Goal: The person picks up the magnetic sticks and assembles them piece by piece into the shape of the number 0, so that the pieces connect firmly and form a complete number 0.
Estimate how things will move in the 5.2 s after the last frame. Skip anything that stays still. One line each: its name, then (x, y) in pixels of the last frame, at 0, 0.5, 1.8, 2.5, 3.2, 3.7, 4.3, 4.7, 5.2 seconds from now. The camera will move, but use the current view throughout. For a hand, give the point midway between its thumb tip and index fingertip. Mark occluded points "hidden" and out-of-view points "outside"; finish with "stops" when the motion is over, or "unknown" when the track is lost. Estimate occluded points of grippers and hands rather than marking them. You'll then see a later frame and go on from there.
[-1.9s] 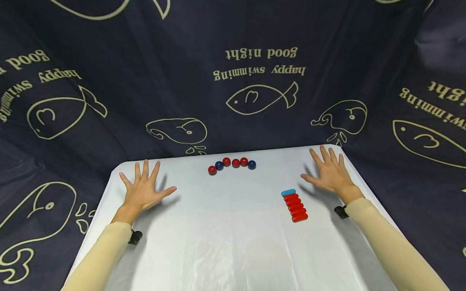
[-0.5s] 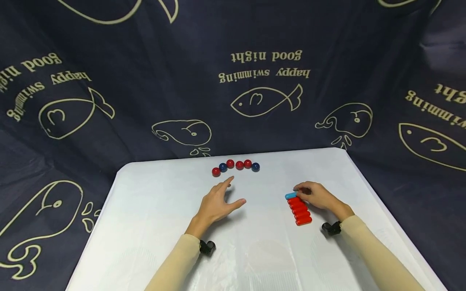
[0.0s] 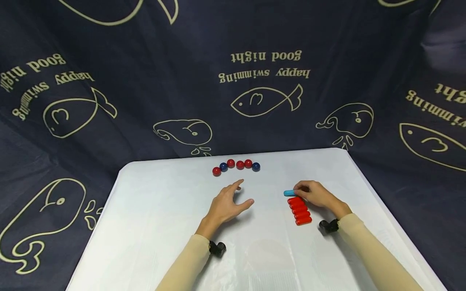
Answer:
light blue magnetic stick: (291, 193) (279, 190) (247, 195) stops
dark blue magnetic ball: (256, 167) (256, 167) (256, 167) (256, 167) (256, 167) (255, 167) (256, 167) (258, 168) (257, 180)
left hand: (249, 191) (258, 191) (244, 194) (241, 195) stops
right hand: (296, 193) (284, 190) (252, 195) (249, 196) (259, 175) (259, 166) (258, 167) (260, 167) (259, 180)

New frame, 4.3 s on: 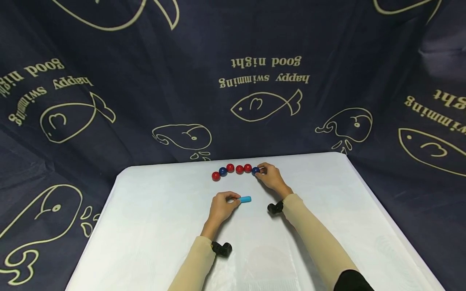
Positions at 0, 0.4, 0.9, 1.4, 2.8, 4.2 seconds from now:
dark blue magnetic ball: (256, 171) (257, 172) (257, 184) (257, 194) stops
left hand: (241, 200) (241, 200) (241, 200) (240, 199) (222, 181) (216, 179)
right hand: (257, 171) (259, 171) (259, 184) (259, 194) stops

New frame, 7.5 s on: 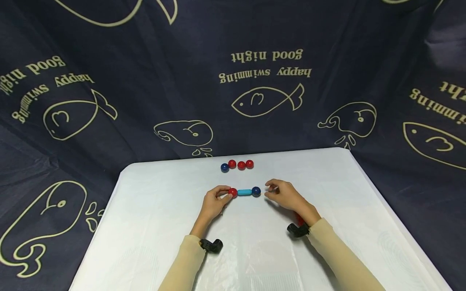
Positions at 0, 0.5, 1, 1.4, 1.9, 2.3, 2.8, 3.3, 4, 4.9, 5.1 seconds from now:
red magnetic stick: hidden hidden (296, 200) (291, 197) (287, 196) (274, 195) (258, 198) (246, 200) (238, 200) stops
right hand: (267, 191) (287, 195) (297, 198) (292, 196) (286, 198) (273, 197) (258, 201) (245, 203) (239, 203) stops

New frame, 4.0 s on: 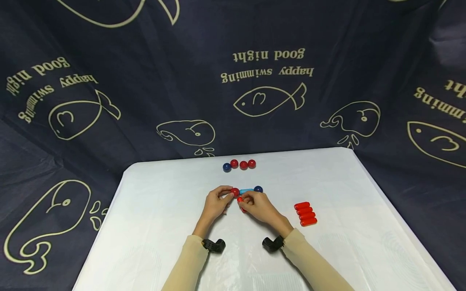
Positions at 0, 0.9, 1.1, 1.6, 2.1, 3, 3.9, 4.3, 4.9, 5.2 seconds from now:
right hand: (241, 203) (241, 204) (240, 205) (237, 206) (239, 202) (260, 171) (252, 163) (253, 163) (259, 166) (261, 170)

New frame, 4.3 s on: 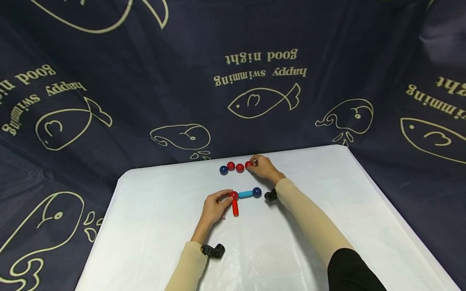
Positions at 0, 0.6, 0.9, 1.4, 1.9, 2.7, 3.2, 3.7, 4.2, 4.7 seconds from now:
red magnetic ball: (249, 165) (255, 168) (256, 171) (253, 178) (245, 192) (239, 213) (239, 220) stops
left hand: (233, 195) (233, 195) (233, 195) (233, 195) (233, 195) (233, 195) (233, 195) (233, 195) (232, 194) (234, 211)
right hand: (250, 165) (256, 168) (257, 171) (254, 179) (247, 194) (239, 215) (239, 221) stops

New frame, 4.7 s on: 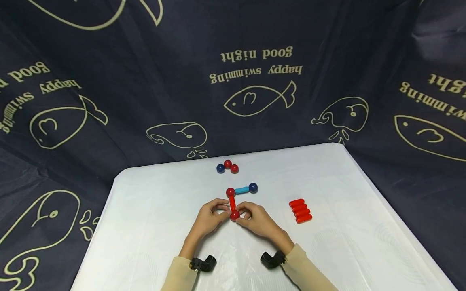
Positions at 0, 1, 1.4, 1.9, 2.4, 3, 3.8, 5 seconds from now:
red magnetic stick: (232, 204) (233, 198) (233, 198) stops
red magnetic ball: (234, 215) (235, 210) (235, 209) (235, 209) (235, 207) stops
red magnetic stick: (296, 202) (296, 202) (296, 202) (296, 202) (296, 203) (293, 202) (279, 200) (257, 209)
right hand: (236, 217) (257, 208) (282, 195) (296, 197) (297, 203) (294, 202) (279, 202) (256, 210)

